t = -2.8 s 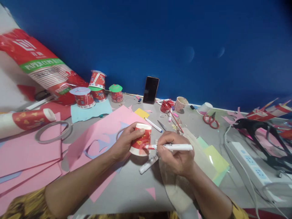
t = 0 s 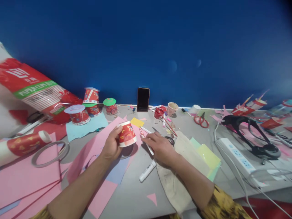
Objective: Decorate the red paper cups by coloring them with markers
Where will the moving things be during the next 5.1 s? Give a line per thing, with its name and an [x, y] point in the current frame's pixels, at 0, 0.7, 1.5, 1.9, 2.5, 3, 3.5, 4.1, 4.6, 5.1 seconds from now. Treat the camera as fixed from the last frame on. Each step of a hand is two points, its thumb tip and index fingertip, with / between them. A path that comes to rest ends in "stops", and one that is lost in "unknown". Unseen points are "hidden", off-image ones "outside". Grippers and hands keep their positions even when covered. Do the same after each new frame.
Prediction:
red patterned paper cup: [127, 134] [120, 130] [121, 133] [123, 135] [127, 137] [127, 138] stops
white marker with blue end: [147, 131] [148, 128] [156, 114] [130, 124] [132, 129] [132, 131] [132, 132] [133, 135] [134, 131] [134, 134]
left hand: [124, 124]/[124, 126] [116, 121]/[115, 123] [120, 121]/[124, 125] [125, 124]/[128, 129] [128, 128]/[130, 128] [129, 128]/[131, 128] [129, 128]/[131, 128] [130, 129]/[132, 129] stops
right hand: [150, 143]/[140, 140] [158, 133]/[156, 133] [170, 124]/[173, 130] [150, 145]/[147, 144] [144, 147]/[137, 147] [141, 148]/[135, 148] [140, 150]/[135, 150] [139, 152]/[134, 154] [142, 148]/[137, 148] [140, 149]/[136, 151]

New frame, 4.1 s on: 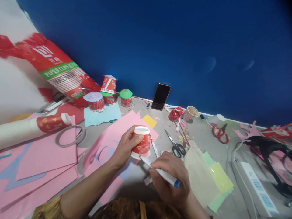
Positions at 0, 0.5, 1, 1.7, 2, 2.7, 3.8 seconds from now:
white marker with blue end: [160, 171] [163, 167] [161, 170] [164, 169] [166, 169] [170, 168] [173, 168]
right hand: [154, 168]/[149, 172] [158, 165]/[154, 166] [156, 166]/[151, 169] [158, 166]/[155, 167] [161, 164]/[157, 166] [164, 164]/[160, 165] [168, 163]/[164, 165]

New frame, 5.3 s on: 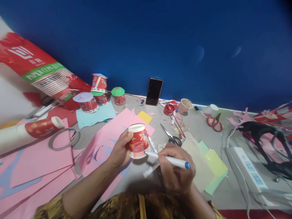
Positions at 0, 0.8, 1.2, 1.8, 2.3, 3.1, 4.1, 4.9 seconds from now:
white marker with blue end: [167, 159] [160, 163] [157, 163] [157, 164] [156, 163] [166, 160] [161, 164] [161, 161]
left hand: [135, 132]/[141, 130] [143, 135]/[143, 131] [144, 135]/[143, 133] [145, 136]/[143, 133] [146, 136]/[143, 133] [140, 132]/[143, 132] [143, 134]/[144, 132] [145, 137]/[145, 134]
right hand: [163, 156]/[160, 163] [155, 158]/[152, 165] [153, 156]/[150, 165] [152, 158]/[149, 168] [151, 159]/[148, 168] [162, 157]/[159, 160] [157, 161]/[153, 164] [156, 157]/[152, 161]

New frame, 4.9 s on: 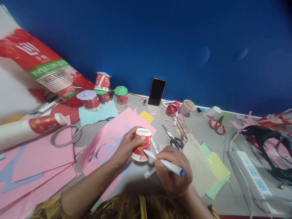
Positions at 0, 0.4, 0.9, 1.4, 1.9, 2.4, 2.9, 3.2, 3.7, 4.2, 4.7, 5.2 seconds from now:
white marker with blue end: [164, 162] [165, 161] [167, 160] [168, 160] [173, 160] stops
right hand: [158, 158]/[155, 161] [160, 156]/[156, 160] [162, 155]/[158, 158] [162, 155]/[160, 158] [167, 154]/[165, 159] [167, 155]/[165, 160] [168, 155]/[165, 161] [168, 155]/[165, 162] [170, 155]/[166, 163] [170, 155]/[165, 161] stops

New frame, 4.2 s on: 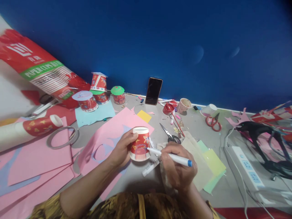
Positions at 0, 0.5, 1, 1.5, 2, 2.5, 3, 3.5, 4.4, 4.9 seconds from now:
red patterned paper cup: [140, 144] [141, 145] [141, 145] [141, 145] [140, 145] [140, 146] [140, 146] [140, 144] [143, 139] [140, 129]
white marker with blue end: [169, 156] [168, 155] [169, 156] [169, 156] [168, 156] [162, 158] [163, 158] [175, 139] [155, 131] [164, 125]
left hand: [141, 135]/[146, 132] [142, 136]/[148, 132] [143, 137]/[148, 133] [144, 137]/[148, 133] [145, 138]/[147, 134] [147, 139]/[146, 134] [148, 138]/[145, 135] [141, 133]/[145, 133] [142, 151]/[141, 116] [140, 140]/[143, 116]
right hand: [166, 151]/[162, 158] [164, 151]/[161, 157] [165, 151]/[161, 157] [165, 151]/[161, 157] [164, 151]/[161, 158] [159, 152]/[155, 161] [159, 152]/[155, 161] [175, 136]/[169, 137] [138, 151]/[149, 125] [150, 147]/[161, 116]

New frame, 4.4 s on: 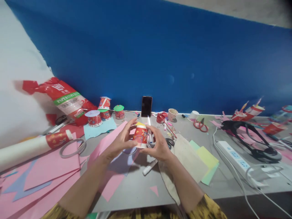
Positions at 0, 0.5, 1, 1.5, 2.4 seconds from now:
red patterned paper cup: [141, 136] [139, 131] [135, 132] [133, 130] [130, 127]
white marker with blue end: [150, 131] [156, 124] [157, 131] [157, 134] [147, 139]
left hand: [140, 141]/[138, 120] [139, 140]/[140, 121] [135, 136]/[135, 124] [133, 137]/[130, 122] [132, 131]/[123, 120]
right hand: [138, 150]/[145, 126] [147, 143]/[153, 118] [153, 127]/[152, 133] [153, 133]/[151, 134] [147, 156]/[150, 150]

